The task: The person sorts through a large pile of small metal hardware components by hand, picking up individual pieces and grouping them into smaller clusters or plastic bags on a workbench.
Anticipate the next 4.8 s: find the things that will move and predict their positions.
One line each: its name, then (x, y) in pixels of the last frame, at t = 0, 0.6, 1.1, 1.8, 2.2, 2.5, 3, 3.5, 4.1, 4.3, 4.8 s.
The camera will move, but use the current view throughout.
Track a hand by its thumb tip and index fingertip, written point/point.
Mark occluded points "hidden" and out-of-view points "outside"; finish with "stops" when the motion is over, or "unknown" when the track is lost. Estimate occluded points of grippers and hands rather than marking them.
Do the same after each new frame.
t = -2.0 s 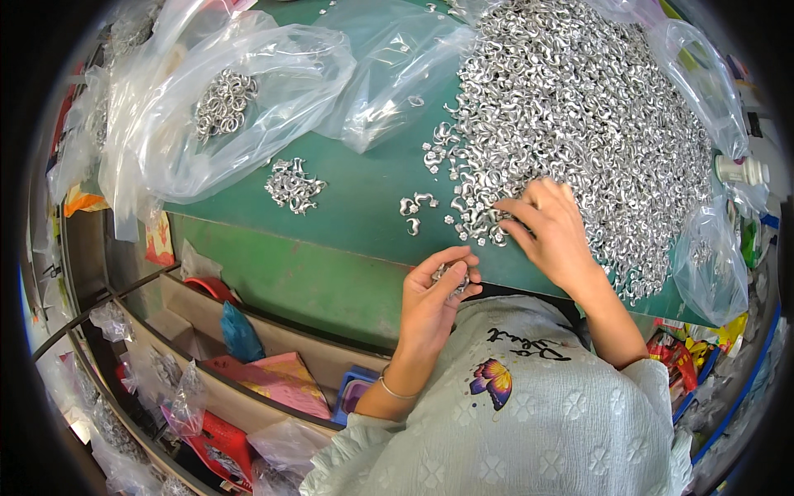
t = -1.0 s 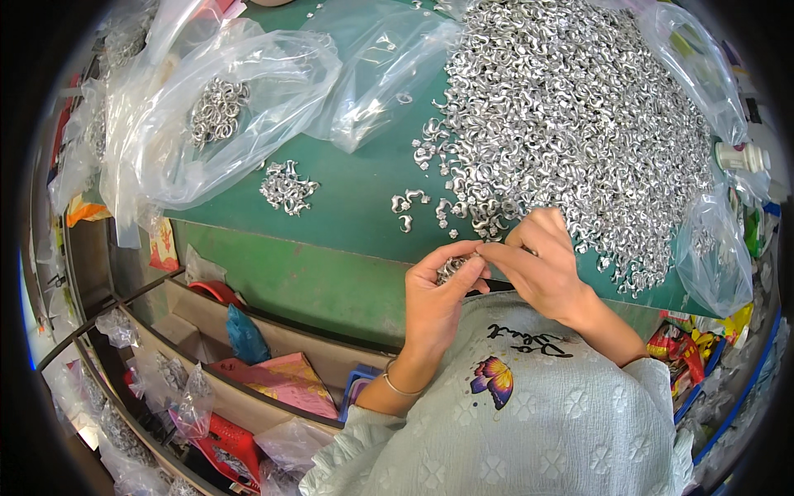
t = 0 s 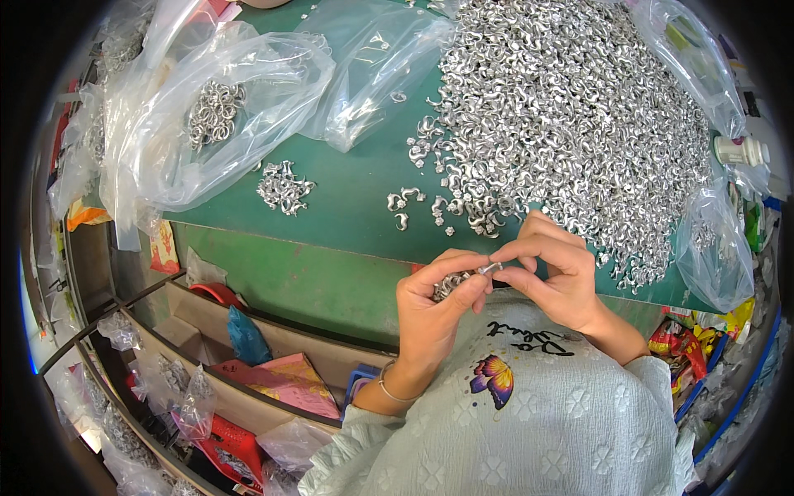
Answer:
handful of silver metal pieces: (449, 285) (443, 274) (448, 273) (475, 271) (479, 276) (478, 278) (461, 280) (476, 276) (485, 272) (487, 274) (477, 275)
small bunch of silver metal pieces: hidden hidden (537, 231) (553, 252) (562, 265) (566, 272) hidden hidden hidden hidden hidden
left hand: (479, 279)/(485, 261) (463, 263)/(468, 247) (465, 258)/(468, 243) (500, 261)/(508, 251) (506, 269)/(515, 255) (507, 274)/(517, 257) (477, 265)/(484, 253) (481, 254)/(490, 243) (493, 256)/(500, 244) (495, 257)/(503, 244) (485, 257)/(493, 245)
right hand: (497, 275)/(497, 259) (563, 203)/(551, 222) (510, 231)/(510, 227) (527, 254)/(518, 256) (522, 270)/(521, 258) (525, 272)/(523, 261) (541, 222)/(536, 231) (505, 264)/(509, 258) (522, 243)/(526, 237) (516, 227)/(521, 213) (501, 218)/(510, 212)

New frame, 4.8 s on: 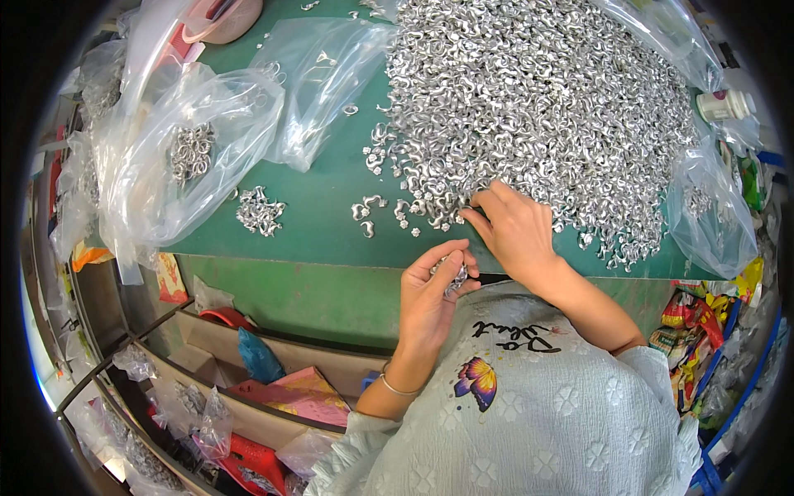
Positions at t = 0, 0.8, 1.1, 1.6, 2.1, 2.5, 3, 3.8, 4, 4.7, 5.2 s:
handful of silver metal pieces: (450, 273) (435, 268) (416, 264) (419, 258) (455, 248) (474, 231) (432, 231) (488, 219) (516, 210) (563, 175) (528, 182)
small bunch of silver metal pieces: hidden hidden hidden hidden (521, 231) (539, 212) (554, 218) (576, 227) (587, 222) (624, 208) (647, 199)
left hand: (455, 254)/(464, 240) (443, 253)/(449, 238) (424, 244)/(432, 232) (432, 240)/(439, 229) (466, 230)/(478, 221) (460, 221)/(479, 201) (418, 205)/(433, 195) (481, 187)/(492, 186) (515, 181)/(519, 177) (566, 143)/(565, 143) (528, 152)/(532, 142)
right hand: (470, 213)/(478, 205) (462, 216)/(471, 212) (474, 212)/(481, 207) (484, 222)/(491, 215) (493, 233)/(485, 220) (546, 192)/(518, 191) (548, 198)/(532, 199) (578, 198)/(558, 212) (593, 208)/(578, 210) (633, 196)/(620, 185) (656, 211)/(634, 176)

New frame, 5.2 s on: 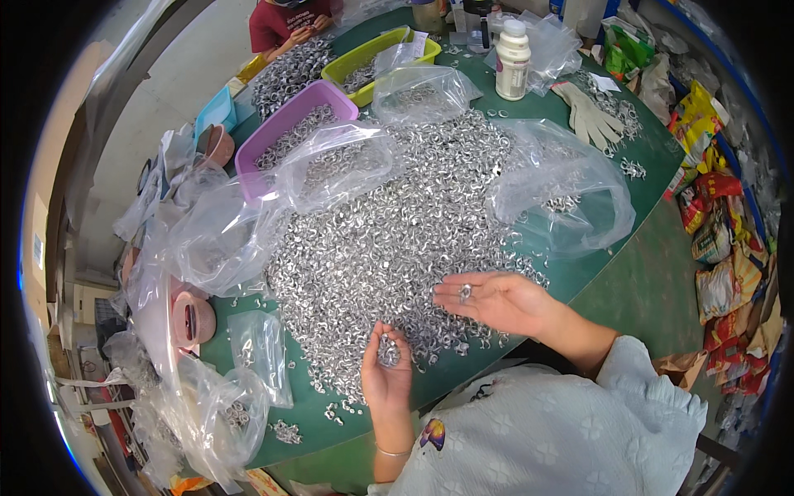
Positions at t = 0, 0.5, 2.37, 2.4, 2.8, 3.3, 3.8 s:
handful of silver metal pieces: (388, 351) (386, 355) (356, 368) (356, 368) (357, 372) (352, 376) (304, 373)
large clear plastic bag: (223, 236) (223, 236) (244, 274) (244, 274) (255, 288) (259, 295) (262, 296)
left hand: (372, 338)/(376, 324) (368, 344)/(373, 331) (341, 360)/(349, 348) (341, 361)/(349, 348) (342, 364)/(345, 354) (331, 370)/(340, 356) (290, 373)/(296, 357)
right hand: (476, 295)/(445, 286) (363, 169)/(359, 155) (294, 318)/(271, 312) (295, 318)/(271, 313) (304, 337)/(276, 324) (307, 345)/(279, 329) (320, 361)/(287, 334)

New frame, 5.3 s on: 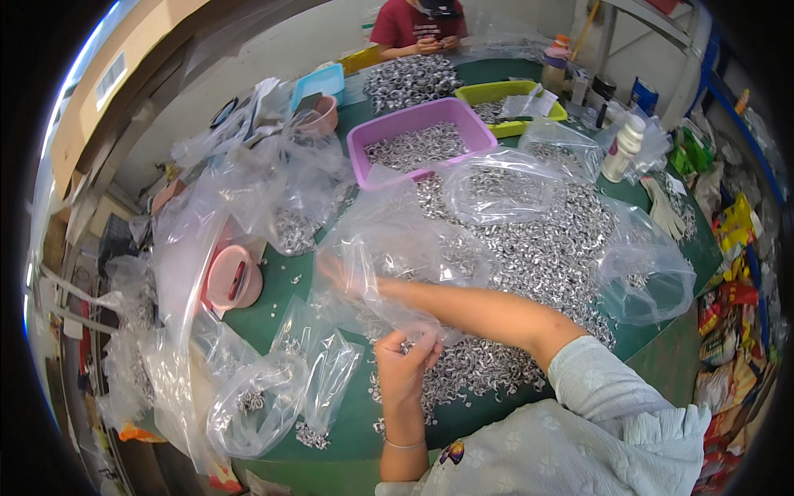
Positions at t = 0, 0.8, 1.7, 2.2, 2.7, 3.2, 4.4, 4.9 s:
handful of silver metal pieces: (408, 346) (454, 328) (494, 333) (461, 348) (345, 372) (349, 386) (404, 424) (408, 421)
large clear plastic bag: (397, 260) (408, 257) (412, 261) (410, 260) (355, 280) (359, 294) (369, 290) (369, 290)
small cluster of curved silver metal pieces: hidden hidden hidden (339, 280) (381, 304) (440, 346) (493, 365) (499, 363)
left hand: (430, 334)/(433, 336) (474, 324)/(479, 323) (519, 333)/(519, 336) (485, 346)/(488, 342) (325, 353)/(324, 345) (327, 367)/(327, 358) (381, 406)/(388, 400) (385, 403)/(392, 397)
right hand: (316, 275)/(322, 273) (332, 286)/(331, 292) (336, 250)/(315, 262) (334, 254)/(325, 260) (382, 277)/(363, 286) (456, 299)/(413, 314) (516, 366)/(466, 341) (513, 340)/(470, 342)

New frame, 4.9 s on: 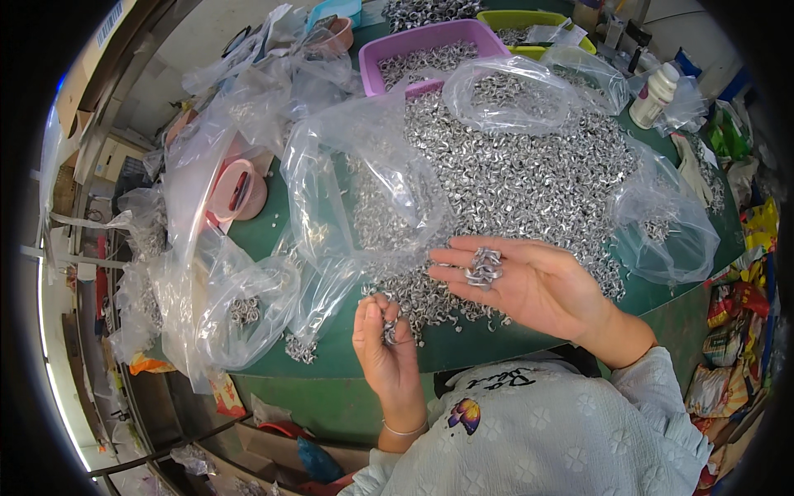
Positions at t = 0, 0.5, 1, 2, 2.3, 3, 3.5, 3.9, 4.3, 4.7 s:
handful of silver metal pieces: (388, 331) (392, 328) (394, 331) (418, 327) (425, 311) (387, 230) (364, 208) (350, 194) (336, 181) (336, 181)
large clear plastic bag: (363, 186) (363, 186) (363, 186) (363, 186) (363, 186) (363, 186) (349, 181) (355, 203) stops
small cluster of curved silver metal pieces: (484, 267) (523, 130) hidden hidden hidden hidden hidden hidden hidden hidden
left hand: (366, 308)/(375, 303) (372, 306)/(378, 300) (377, 306)/(381, 299) (402, 303)/(407, 293) (399, 295)/(415, 284) (357, 223)/(370, 203) (323, 165)/(321, 153) (357, 199)/(351, 171) (430, 337)/(426, 322) (429, 329)/(424, 320)
right hand: (506, 246)/(459, 243) (529, 115)/(508, 111) (509, 73)/(505, 67) (475, 21)/(468, 8) (487, 176)/(476, 162) (461, 237)/(469, 186) (424, 189)/(434, 195) (433, 202)/(433, 186) (475, 326)/(472, 317) (469, 314)/(473, 314)

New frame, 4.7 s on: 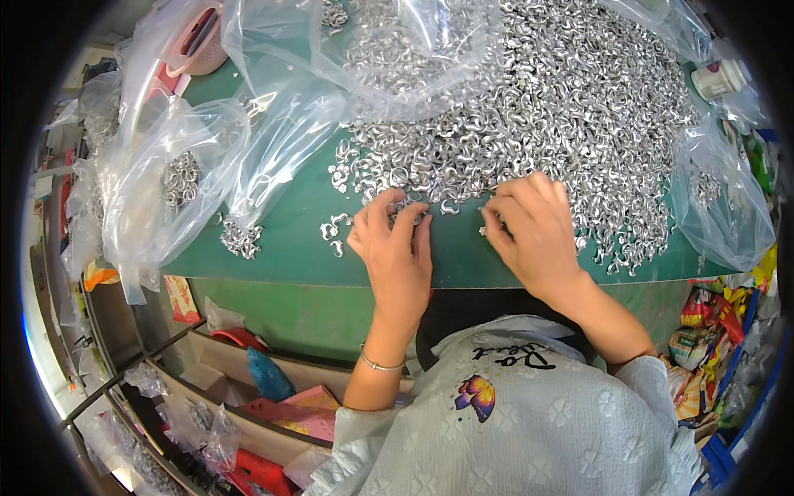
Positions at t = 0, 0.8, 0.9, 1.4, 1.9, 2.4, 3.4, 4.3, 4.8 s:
left hand: (427, 224)/(425, 209) (432, 221)/(436, 210) (428, 221)/(431, 208) (505, 215)/(525, 166) (496, 193)/(518, 154) (485, 187)/(502, 160) (545, 207)/(561, 179) (572, 168)/(588, 149) (598, 133)/(600, 124)
right hand: (491, 212)/(500, 212) (537, 239)/(548, 234) (546, 238)/(557, 231) (545, 222)/(554, 195) (571, 201)/(570, 186) (587, 180)/(589, 160) (615, 185)/(630, 178) (625, 146)/(627, 135) (631, 154)/(636, 144)

